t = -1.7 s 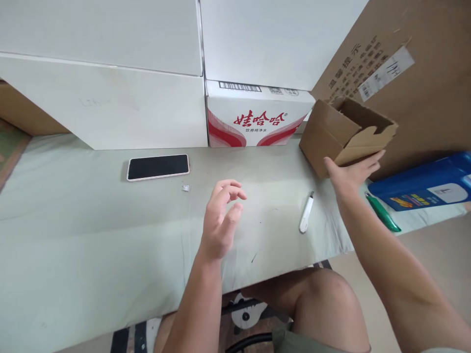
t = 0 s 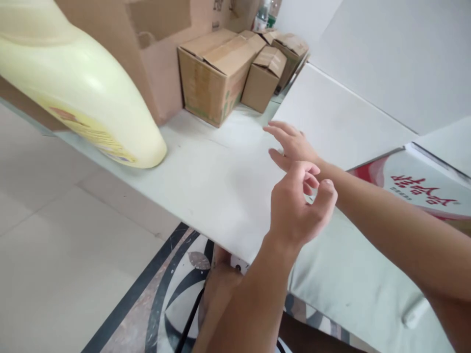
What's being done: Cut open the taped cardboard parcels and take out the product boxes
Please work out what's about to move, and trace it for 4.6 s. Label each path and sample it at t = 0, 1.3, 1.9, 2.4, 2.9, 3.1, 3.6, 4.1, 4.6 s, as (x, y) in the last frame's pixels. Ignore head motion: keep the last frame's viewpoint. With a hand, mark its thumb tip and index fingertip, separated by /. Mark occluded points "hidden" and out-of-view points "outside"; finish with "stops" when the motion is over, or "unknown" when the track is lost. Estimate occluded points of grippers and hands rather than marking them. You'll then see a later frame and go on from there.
taped cardboard parcel with green print: (214, 76) (307, 190) (301, 207) (352, 267) (377, 284) (360, 280) (352, 281) (344, 271) (340, 265)
white utility knife: (416, 313) hidden (421, 316) outside outside outside outside outside outside
left hand: (330, 182)/(319, 180) (293, 184)/(297, 168) (395, 242)/(393, 220) (451, 282)/(444, 257) (455, 290)/(463, 273) (461, 297)/(463, 277) (462, 303)/(468, 271) outside/(463, 272) (464, 299)/(454, 268)
right hand: (272, 151)/(262, 129) (402, 277)/(407, 258) (414, 300)/(415, 288) outside outside outside outside outside outside

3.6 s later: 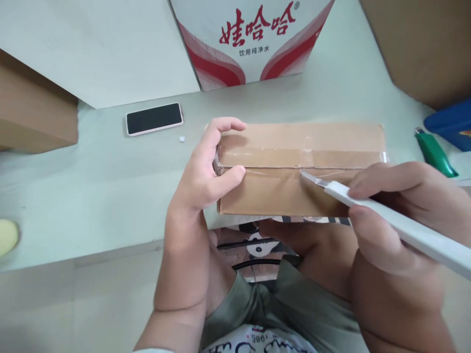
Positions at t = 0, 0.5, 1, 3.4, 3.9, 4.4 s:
taped cardboard parcel with green print: (302, 169) (297, 166) (294, 164) (313, 159) (312, 160) (291, 182)
light blue product box: hidden hidden hidden hidden (295, 144) (277, 195)
left hand: (245, 172)/(243, 133) (250, 170)/(242, 137) (246, 167)/(241, 138) (221, 155)/(216, 140) (224, 148)/(230, 137) (226, 194)/(229, 182)
right hand: (340, 201)/(344, 207) (337, 196)/(340, 200) (335, 193)/(341, 200) unknown

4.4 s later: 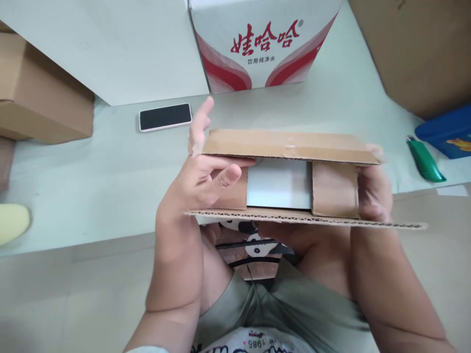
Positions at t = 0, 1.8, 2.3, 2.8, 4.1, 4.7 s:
taped cardboard parcel with green print: (291, 179) (311, 177) (209, 234) (131, 234) (140, 241) (184, 225)
light blue product box: (279, 184) (276, 187) (194, 233) hidden (232, 187) (223, 198)
left hand: (235, 177)/(235, 173) (190, 149)/(200, 173) (129, 175)/(174, 199) (52, 197)/(144, 210) (28, 190)/(149, 206) outside/(146, 202)

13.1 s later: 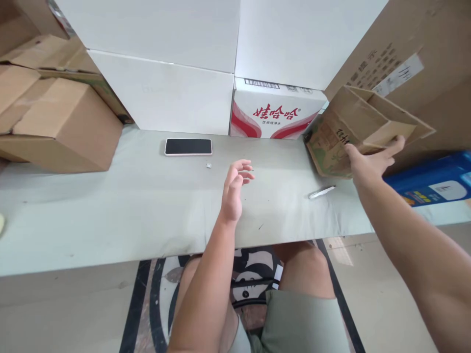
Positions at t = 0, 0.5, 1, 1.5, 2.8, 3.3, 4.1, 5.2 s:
taped cardboard parcel with green print: (361, 132) (338, 128) (320, 125) (320, 125) (320, 125) (320, 125) hidden hidden
narrow plain taped cardboard parcel: (63, 126) (63, 126) (63, 126) (63, 126) (234, 187) (234, 190) (228, 188) (269, 205)
left hand: (240, 173)/(250, 165) (236, 166)/(252, 169) (221, 171)/(241, 178) (100, 195)/(146, 196) (160, 187)/(162, 179) (193, 181)/(192, 172) (196, 179)/(191, 177) (230, 185)/(220, 185)

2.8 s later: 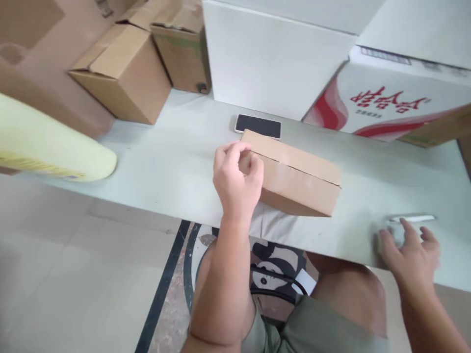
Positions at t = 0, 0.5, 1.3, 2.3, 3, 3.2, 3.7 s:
narrow plain taped cardboard parcel: (291, 176) (285, 179) (278, 176) (326, 207) (307, 206) stops
white utility knife: (412, 219) (419, 214) (406, 210) (470, 222) outside outside outside
left hand: (249, 160)/(254, 152) (280, 161)/(282, 151) (280, 160)/(279, 156) (321, 176)/(315, 174) (315, 168)/(313, 160) stops
right hand: (380, 228)/(394, 219) (385, 226)/(387, 220) (385, 229)/(386, 221) outside (441, 243)/(444, 254) (442, 240)/(444, 252) (454, 249)/(465, 259)

